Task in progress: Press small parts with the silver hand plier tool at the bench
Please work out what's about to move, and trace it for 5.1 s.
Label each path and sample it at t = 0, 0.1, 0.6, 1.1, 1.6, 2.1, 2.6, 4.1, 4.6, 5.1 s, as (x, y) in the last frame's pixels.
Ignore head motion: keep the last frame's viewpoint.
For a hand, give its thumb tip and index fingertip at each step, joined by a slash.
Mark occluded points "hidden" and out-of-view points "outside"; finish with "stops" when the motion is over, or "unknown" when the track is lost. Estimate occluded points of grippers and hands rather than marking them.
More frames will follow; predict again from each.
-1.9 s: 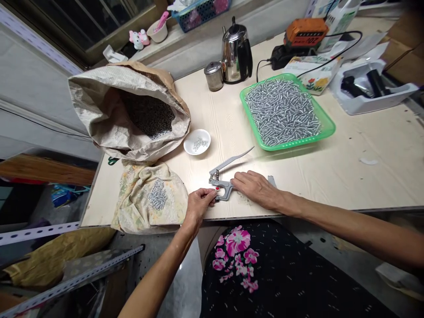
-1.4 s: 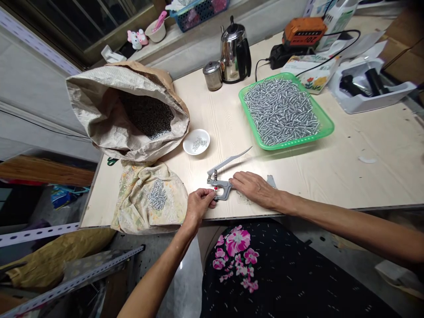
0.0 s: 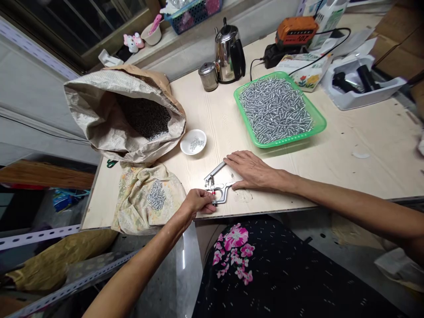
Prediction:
silver hand press pliers: (221, 185) (221, 185) (222, 184) (233, 179) (230, 174) (212, 194) (207, 191) (197, 186) (197, 186) (216, 180)
small metal pin: hidden hidden hidden hidden hidden hidden hidden (185, 191) (194, 178) (208, 192)
left hand: (219, 196)/(215, 200) (220, 196)/(215, 200) (217, 191)/(213, 190) (231, 187)/(231, 168) (233, 179)/(230, 179) (178, 190)/(180, 188) (160, 187)/(160, 188) (184, 193)/(187, 189) (193, 178)/(198, 179) (209, 193)/(210, 193)
right hand: (232, 187)/(224, 162) (231, 187)/(223, 162) (232, 187)/(233, 176) (239, 185)/(235, 171) (236, 175)/(239, 179) (235, 189)/(230, 181) (226, 188)/(227, 187) (197, 176)/(193, 175) (194, 173)/(192, 174) (217, 182)/(221, 186)

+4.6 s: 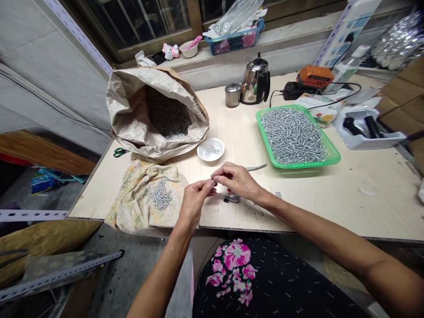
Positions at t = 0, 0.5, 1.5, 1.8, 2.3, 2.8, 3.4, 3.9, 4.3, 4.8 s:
silver hand press pliers: (237, 191) (238, 188) (241, 184) (242, 184) (245, 185) (243, 187) (244, 186) (243, 186) (252, 182) (256, 182)
small metal pin: (214, 182) (222, 199) (226, 189) (226, 191) (225, 194) (226, 198) (225, 198) (225, 199) hidden hidden
left hand: (215, 182)/(215, 184) (224, 201)/(223, 201) (226, 189)/(225, 191) (226, 191)/(225, 194) (225, 195)/(223, 198) (233, 198)/(225, 201) (230, 199)/(226, 200) (231, 198)/(225, 201) (241, 194)/(241, 179) (248, 195)/(248, 181)
right hand: (215, 177)/(212, 178) (230, 192)/(233, 196) (251, 189)/(251, 191) (253, 189)/(252, 193) (255, 190)/(252, 196) (250, 190)/(249, 195) (246, 193)/(245, 189) (247, 193)/(245, 176) (248, 192)/(248, 182) (254, 192)/(254, 184)

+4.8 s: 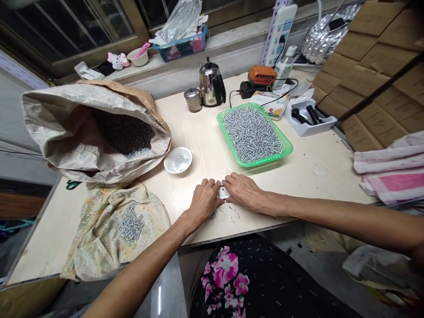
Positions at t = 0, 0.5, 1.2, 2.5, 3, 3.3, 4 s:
silver hand press pliers: (223, 191) (220, 192) (207, 202) (210, 202) (207, 203) stops
small metal pin: hidden hidden hidden hidden (147, 214) (188, 210) (196, 215)
left hand: (223, 201)/(221, 187) (221, 201)/(219, 190) (162, 224)/(166, 223) (139, 219)/(141, 222) (146, 215)/(149, 214) (187, 213)/(188, 212) (197, 214)/(197, 217)
right hand: (228, 197)/(227, 188) (226, 198)/(224, 190) (219, 202)/(219, 203) (224, 203)/(220, 201) (222, 203)/(219, 203) stops

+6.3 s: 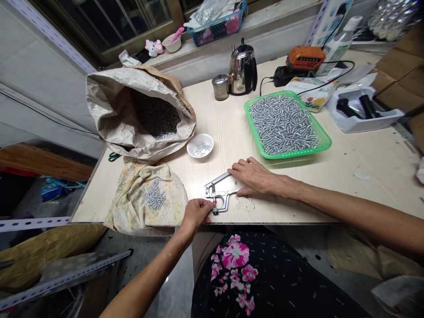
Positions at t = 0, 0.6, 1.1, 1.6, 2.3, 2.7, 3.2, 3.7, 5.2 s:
silver hand press pliers: (221, 192) (233, 184) (232, 183) (218, 192) (230, 179) (230, 186) (223, 191) stops
small metal pin: hidden hidden hidden hidden hidden hidden hidden (201, 196) (213, 203)
left hand: (213, 203)/(213, 209) (235, 193)/(230, 177) (233, 188)/(230, 186) (191, 193)/(194, 196) (210, 201)/(212, 199) (177, 153)/(177, 146) (162, 195)/(164, 200) (199, 196)/(199, 196) (217, 202)/(212, 207)
right hand: (236, 193)/(233, 178) (237, 192)/(233, 179) (232, 186)/(235, 183) (232, 190)/(235, 194) (247, 184)/(246, 185) (247, 191)/(245, 191) (240, 196)/(238, 195) (239, 192)/(237, 195) (234, 198)/(225, 173)

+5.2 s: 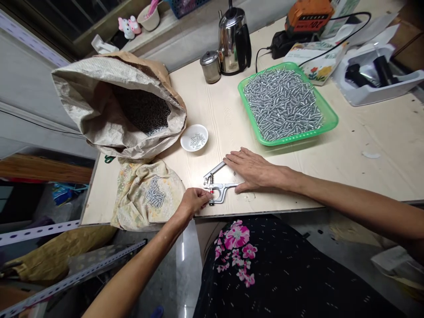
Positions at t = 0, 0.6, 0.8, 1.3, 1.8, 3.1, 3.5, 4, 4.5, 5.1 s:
silver hand press pliers: (220, 185) (220, 184) (221, 183) (232, 179) (231, 179) (222, 180) stops
small metal pin: hidden hidden hidden hidden hidden hidden hidden hidden (195, 187) (204, 186)
left hand: (216, 195)/(211, 200) (214, 195)/(210, 201) (215, 191)/(212, 186) (232, 187)/(230, 171) (230, 183)/(229, 181) (196, 175)/(197, 180) (152, 171)/(156, 172) (160, 198)/(162, 201) (193, 187)/(195, 188) (204, 186)/(204, 189)
right hand: (233, 190)/(222, 165) (235, 187)/(232, 171) (235, 185)/(235, 175) (240, 185)/(237, 172) (235, 176)/(237, 180) (234, 180)/(234, 185) stops

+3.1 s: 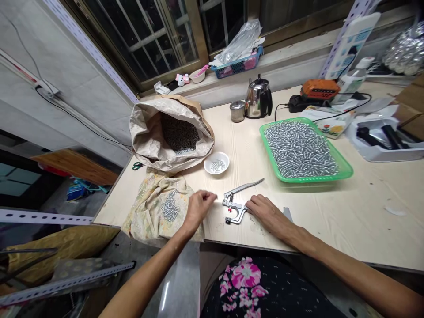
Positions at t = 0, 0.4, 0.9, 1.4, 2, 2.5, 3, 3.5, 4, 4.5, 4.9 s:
silver hand press pliers: (238, 205) (239, 205) (238, 205) (237, 205) (239, 205) (239, 205) (237, 207) (238, 209) (237, 207) (245, 206) (248, 207)
small metal pin: hidden hidden hidden (210, 206) (219, 207) (229, 212) (228, 217) (229, 220) (228, 219) hidden hidden
left hand: (215, 194)/(215, 199) (177, 183)/(179, 185) (174, 210)/(175, 214) (209, 206)/(209, 207) (220, 207)/(219, 210) (230, 211)/(227, 214) (229, 216)/(225, 219) (234, 219)/(226, 222) (234, 219)/(225, 222) (246, 216)/(248, 198) (247, 215)/(247, 201)
right hand: (249, 208)/(249, 213) (250, 210)/(248, 213) (248, 211)/(248, 212) (249, 208)/(249, 212) (251, 210)/(251, 213) (250, 209)/(251, 213) (249, 209)/(249, 214) (245, 215)/(245, 206) (251, 214)/(243, 188) (251, 211)/(241, 188) (254, 212)/(253, 203)

